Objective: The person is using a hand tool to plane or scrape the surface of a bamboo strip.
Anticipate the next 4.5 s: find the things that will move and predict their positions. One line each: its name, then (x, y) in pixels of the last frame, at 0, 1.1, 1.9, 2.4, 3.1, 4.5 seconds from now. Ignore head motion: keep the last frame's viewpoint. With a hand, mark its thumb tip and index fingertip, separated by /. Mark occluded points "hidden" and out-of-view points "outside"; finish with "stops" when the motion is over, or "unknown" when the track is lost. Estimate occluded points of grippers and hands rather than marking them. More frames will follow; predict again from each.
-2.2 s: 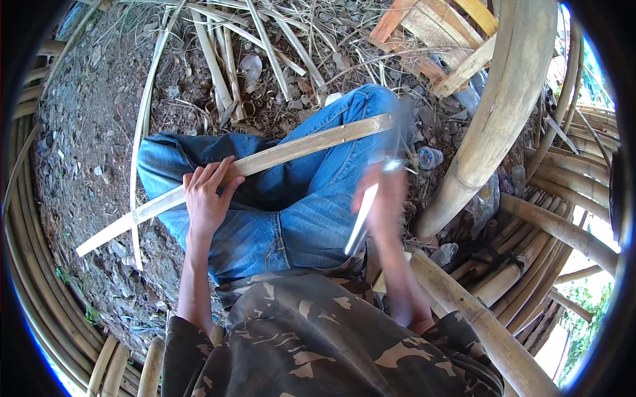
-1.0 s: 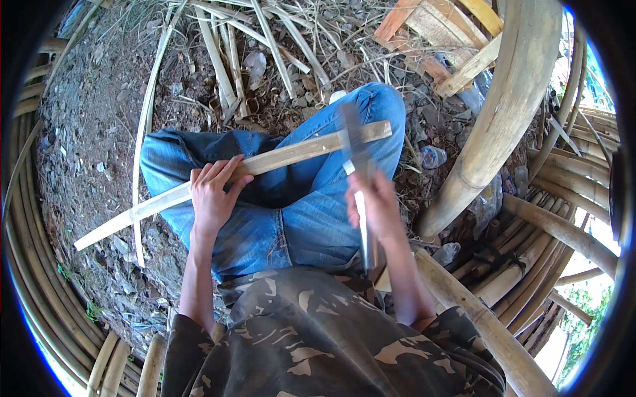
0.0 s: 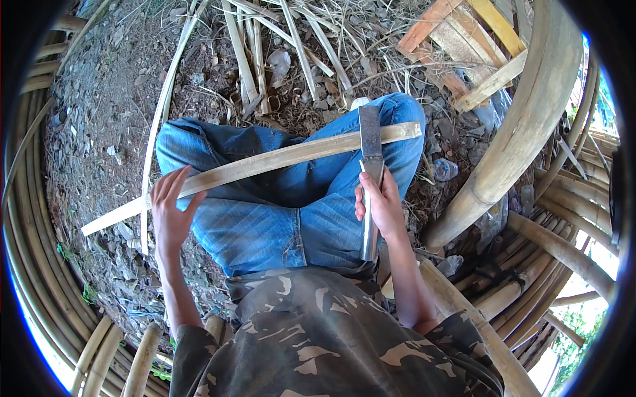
flat bamboo strip: (248, 166) (276, 153) (293, 142) (294, 144) (296, 146) (298, 149)
metal-handled machete: (372, 179) (383, 175) (400, 161) (398, 156) (375, 165) (341, 175)
left hand: (205, 190)/(191, 165) (272, 167)/(266, 140) (235, 174)/(227, 151) (240, 172)/(231, 151) (249, 172)/(241, 150) (255, 172)/(248, 149)
right hand: (364, 172)/(362, 173) (371, 185)/(376, 166) (399, 165)/(393, 161) (398, 150)/(383, 152) (382, 160)/(371, 164) (341, 171)/(338, 178)

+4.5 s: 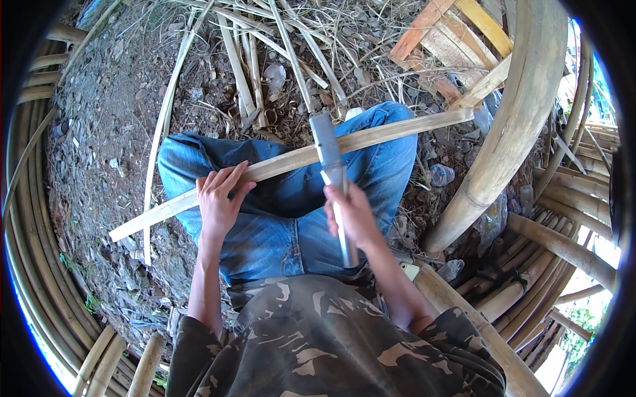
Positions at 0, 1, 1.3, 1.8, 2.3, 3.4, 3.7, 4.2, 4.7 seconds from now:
flat bamboo strip: (294, 160) (288, 161) (304, 158) (312, 153) (317, 150) (326, 153) (327, 153) (330, 150) (333, 147)
metal-handled machete: (336, 185) (402, 162) (381, 181) (389, 163) (364, 176) (367, 196) (333, 203) (337, 212) (372, 176)
left hand: (253, 184)/(245, 161) (229, 192)/(221, 169) (259, 185)/(254, 160) (257, 184)/(248, 161) (246, 188)/(236, 169) (236, 194)/(227, 173) (236, 194)/(229, 172) unknown
right hand: (336, 180)/(333, 187) (380, 167)/(383, 166) (367, 192)/(371, 182) (375, 169)/(378, 165) (349, 189)/(354, 180) (355, 200)/(355, 200) (324, 211)/(329, 208) (328, 220)/(331, 216) (370, 172)/(365, 181)

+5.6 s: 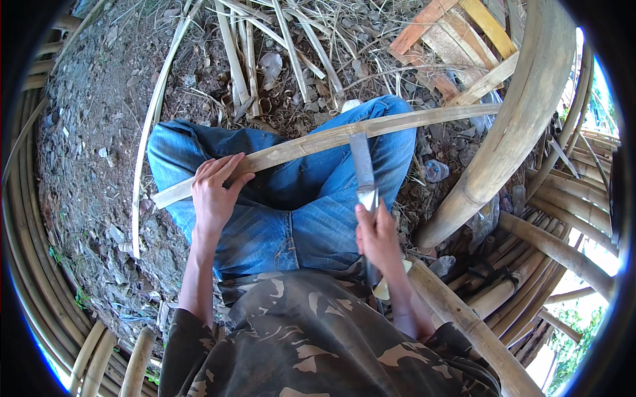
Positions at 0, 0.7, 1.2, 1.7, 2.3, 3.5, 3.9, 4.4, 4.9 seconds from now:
metal-handled machete: (369, 203) (350, 205) (345, 207) (345, 207) (361, 200) (392, 188) (372, 176) (431, 165) (333, 196)
left hand: (249, 176)/(240, 154) (251, 176)/(242, 154) (252, 176)/(243, 153) (255, 175)/(244, 153) (258, 174)/(247, 152) (258, 175)/(248, 153) (259, 177)/(249, 154) (264, 176)/(254, 153) (267, 176)/(258, 154)
right hand: (354, 208)/(356, 211) (343, 207)/(344, 208) (342, 208)/(345, 211) (339, 210)/(342, 212) (348, 203)/(349, 209) (388, 184)/(382, 192) (370, 170)/(366, 176) (418, 163)/(402, 169) (334, 193)/(330, 198)

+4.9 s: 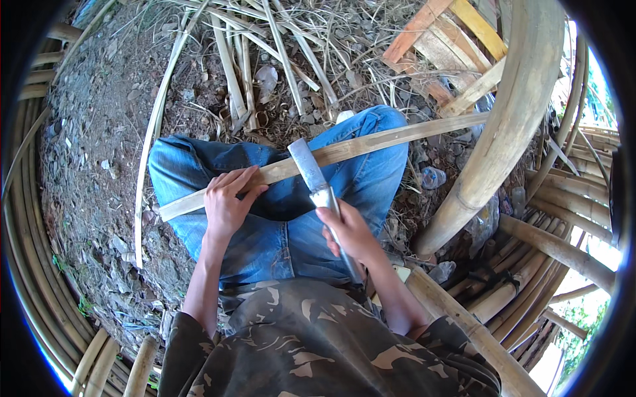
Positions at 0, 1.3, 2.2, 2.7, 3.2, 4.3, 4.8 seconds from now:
flat bamboo strip: (332, 153) (339, 146) (339, 147) (342, 145) (339, 148) (339, 152) (338, 156)
metal-handled machete: (327, 206) (414, 161) (345, 196) (414, 174) (341, 195) (408, 171) (340, 196)
left hand: (263, 188)/(254, 167) (231, 192)/(221, 170) (240, 192)/(232, 171) (246, 189)/(238, 166) (248, 193)/(240, 172) (261, 190)/(252, 169) (265, 192)/(256, 171)
right hand: (328, 204)/(325, 208) (403, 163)/(384, 164) (346, 193)/(343, 201) (389, 178)/(374, 181) (351, 187)/(341, 196) (393, 174)/(375, 179) (349, 189)/(337, 200)

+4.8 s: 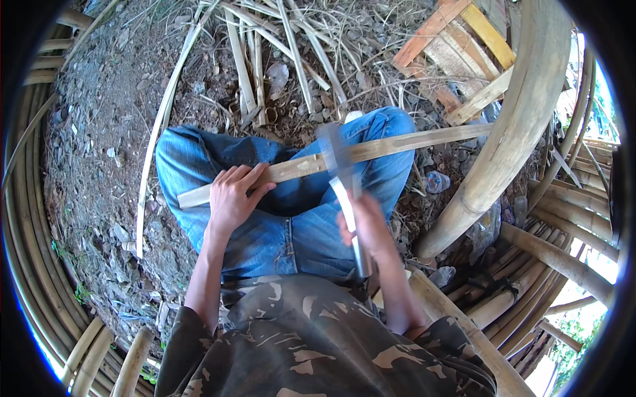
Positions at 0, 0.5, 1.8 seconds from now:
flat bamboo strip: (348, 155) (347, 159) (324, 161)
metal-handled machete: (348, 195) (336, 205) (394, 178)
left hand: (273, 186)/(266, 165) (277, 185)/(264, 165) (196, 211)/(184, 185)
right hand: (357, 188)/(345, 198) (354, 194)/(343, 204) (394, 170)/(383, 179)

